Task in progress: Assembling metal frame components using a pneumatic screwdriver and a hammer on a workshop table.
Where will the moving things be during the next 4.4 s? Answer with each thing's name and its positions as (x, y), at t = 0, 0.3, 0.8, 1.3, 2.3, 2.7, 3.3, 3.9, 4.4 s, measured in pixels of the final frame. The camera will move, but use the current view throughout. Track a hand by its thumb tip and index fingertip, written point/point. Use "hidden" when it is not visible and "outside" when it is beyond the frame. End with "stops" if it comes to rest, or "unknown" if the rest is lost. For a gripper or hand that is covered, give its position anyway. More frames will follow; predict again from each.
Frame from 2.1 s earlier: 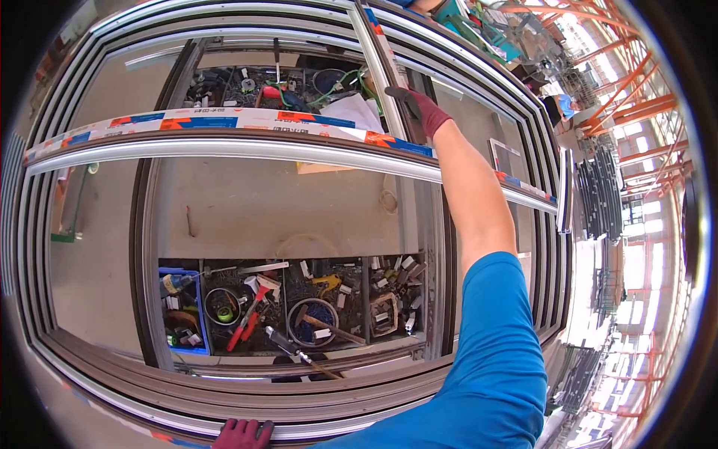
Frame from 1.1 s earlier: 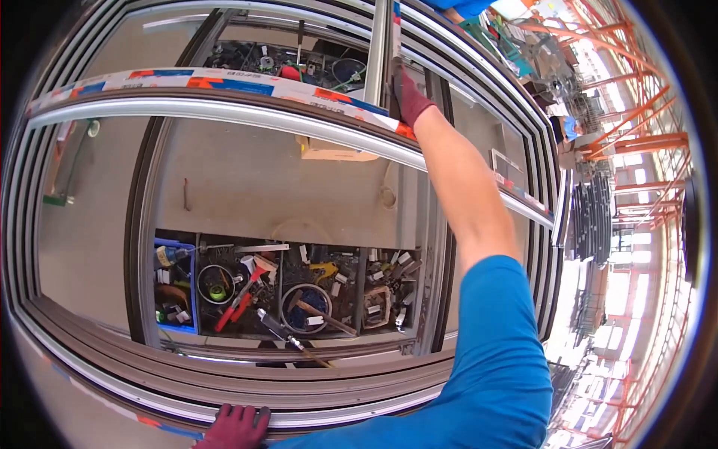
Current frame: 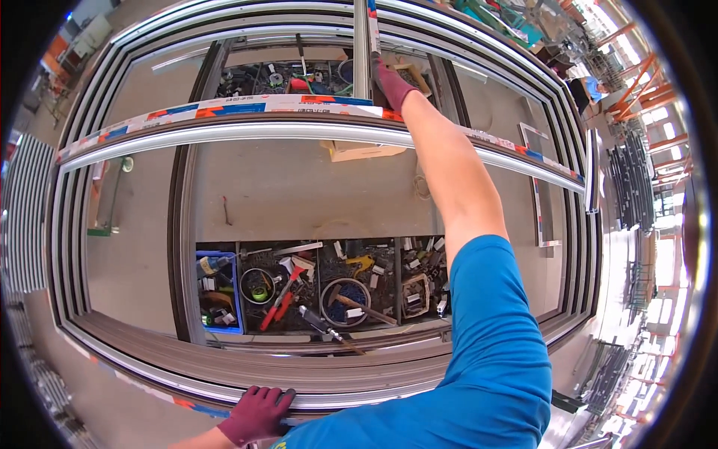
pneumatic screwdriver with yellow hose: (316, 322) (316, 322) (316, 322) (316, 322) (316, 322) (316, 322) (318, 337) (348, 348) (353, 355)
printed protective tape strip: (309, 103) (309, 103) (310, 101) (296, 98) (347, 95) stops
left hand: (293, 426)/(292, 394) (293, 427)/(291, 394) (291, 423)/(290, 391) (289, 410)/(283, 382) (318, 258)/(319, 239) (300, 321)/(297, 314) (312, 318)/(310, 320) (328, 329)/(328, 323) (338, 306)/(336, 306)
right hand: (377, 58)/(379, 74) (381, 111)/(384, 102) (379, 118)/(384, 114) (394, 147)/(394, 141) (479, 365)/(487, 354) (381, 415)/(387, 408) (342, 411)/(350, 403) (348, 409)/(352, 401) (353, 409)/(355, 401)

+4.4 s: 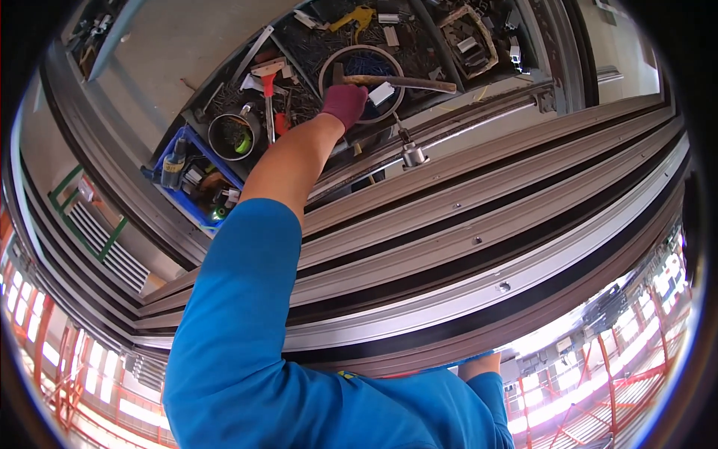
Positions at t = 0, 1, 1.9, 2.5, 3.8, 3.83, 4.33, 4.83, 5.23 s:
pneumatic screwdriver with yellow hose: (414, 158) hidden outside outside hidden hidden hidden hidden hidden
blue screw: hidden hidden outside (359, 441) hidden hidden hidden hidden hidden
left hand: (361, 97)/(359, 98) (354, 81)/(356, 77) outside outside/(404, 417) unknown
right hand: (440, 238)/(439, 224) (463, 232)/(453, 215) (475, 429)/(474, 366) (462, 398)/(486, 361) unknown

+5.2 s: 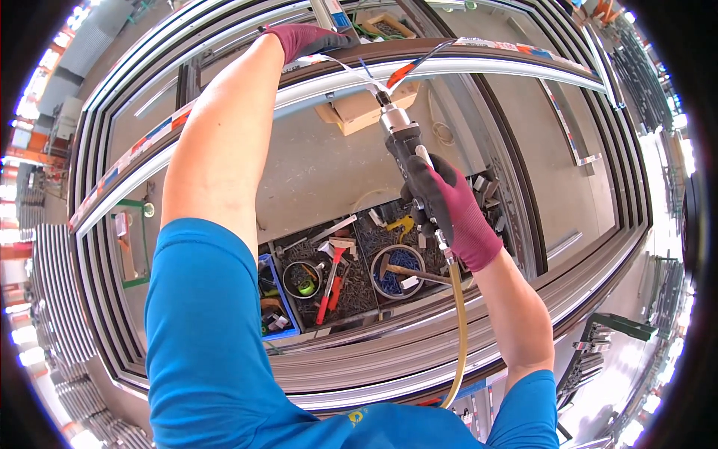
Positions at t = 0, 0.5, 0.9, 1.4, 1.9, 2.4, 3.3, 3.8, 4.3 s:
pneumatic screwdriver with yellow hose: (408, 154) (405, 145) (409, 145) (401, 142) (399, 146) (405, 145) (386, 135) (381, 126) (383, 128)
left hand: (357, 44)/(347, 47) (353, 41)/(338, 48) (366, 26)/(352, 36) (370, 35)/(346, 37) (363, 33)/(343, 38) (374, 37)/(352, 39) (365, 34)/(346, 36) (361, 35)/(350, 47) (333, 38)/(337, 37)
right hand: (415, 157)/(410, 175) (414, 149)/(406, 166) (416, 150)/(411, 170) (406, 149)/(399, 167) (402, 152)/(399, 167) (405, 152)/(405, 166) (377, 146)/(387, 152) (371, 138)/(383, 146) (381, 133)/(382, 152)

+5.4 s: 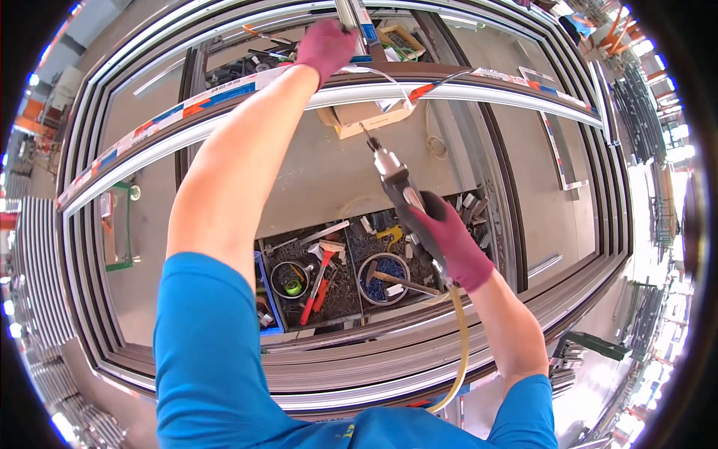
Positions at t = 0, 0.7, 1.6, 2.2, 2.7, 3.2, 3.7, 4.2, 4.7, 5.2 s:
pneumatic screwdriver with yellow hose: (404, 196) (418, 232) (423, 198) (417, 175) (416, 174) (412, 167) (393, 164) (412, 170) (404, 166) (392, 155)
short aluminium frame bar: (355, 19) (367, 40) (367, 40) (367, 40) (367, 40) (367, 40) (339, 10) (355, 18) (375, 29) (362, 27)
printed protective tape strip: (275, 76) (275, 76) (275, 76) (275, 76) (275, 76) (275, 76) (327, 57) (348, 72) stops
blue screw: hidden (364, 143) hidden hidden hidden hidden (370, 88) (394, 101) (391, 96) (383, 93)
left hand: (359, 37)/(341, 40) (355, 148)/(367, 136) (381, 137)/(396, 124) (388, 129)/(403, 110) (389, 129)/(401, 111) (382, 123)/(396, 107) (320, 37)/(319, 29) (381, 59)/(382, 67) (387, 52)/(380, 48) (375, 61)/(382, 52)
right hand: (407, 205)/(408, 211) (424, 262)/(423, 236) (420, 214)/(419, 211) (416, 187)/(418, 191) (416, 185)/(415, 190) (412, 180)/(410, 183) (392, 179)/(395, 176) (409, 184)/(411, 186) (403, 174)/(399, 184) (388, 164)/(390, 173)

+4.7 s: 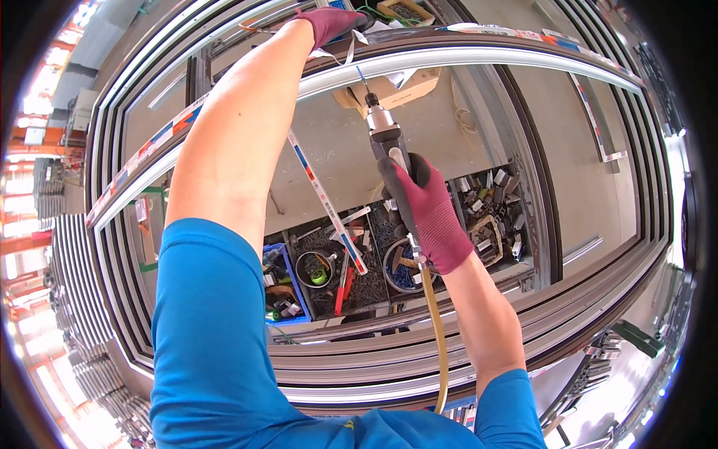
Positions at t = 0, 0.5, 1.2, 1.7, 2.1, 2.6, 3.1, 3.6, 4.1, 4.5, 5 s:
pneumatic screwdriver with yellow hose: (389, 152) (376, 140) (379, 137) (384, 152) (382, 139) (383, 155) (390, 151) (399, 156) (395, 152) (380, 151) (389, 153)
short aluminium frame bar: (340, 4) (326, 6) outside outside outside outside outside outside outside outside (341, 23)
printed protective tape strip: (320, 54) (323, 51) (274, 62) stops
blue screw: (360, 74) (354, 72) (359, 70) (357, 73) (357, 69) (355, 73) (357, 68) (356, 69) (352, 68) (345, 70) (358, 73)
left hand: (363, 25)/(359, 22) (354, 38)/(362, 26) (363, 92)/(368, 108) (384, 96)/(387, 105) (365, 78)/(378, 91) (339, 79)/(372, 84) (360, 74)/(378, 83) (360, 73)/(376, 83) (360, 71)/(380, 85) (323, 12)/(302, 8) (357, 14)/(357, 21)
right hand: (386, 162)/(388, 172) (369, 152)/(379, 160) (378, 153)/(381, 155) (405, 185)/(384, 171) (364, 161)/(385, 149) (375, 170)/(383, 173) (386, 163)/(388, 172) (409, 154)/(403, 168) (381, 172)/(397, 176) (368, 173)/(385, 179) (381, 168)/(390, 183)

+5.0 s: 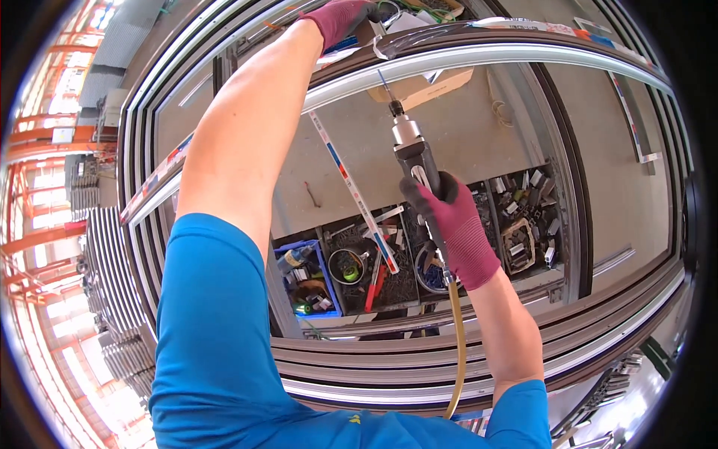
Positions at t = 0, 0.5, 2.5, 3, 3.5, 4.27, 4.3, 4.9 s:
pneumatic screwdriver with yellow hose: (416, 163) (412, 148) (401, 168) (429, 143) (428, 152) (422, 169) (420, 167) (414, 184)
short aluminium frame bar: (361, 22) (366, 18) hidden (354, 7) (354, 7) (354, 7) (354, 7) hidden
left hand: (380, 10)/(381, 18) (369, 20)/(374, 18) (331, 393)/(320, 371) (342, 408)/(342, 372) (335, 390)/(347, 370) (416, 98)/(419, 97) (413, 98)/(416, 98) (369, 80)/(402, 97)
right hand: (406, 180)/(417, 193) (403, 161)/(412, 173) (325, 171)/(324, 138) (427, 133)/(437, 154) (457, 176)/(441, 178) (452, 193)/(440, 177) (450, 186)/(439, 173) (417, 203)/(424, 191)

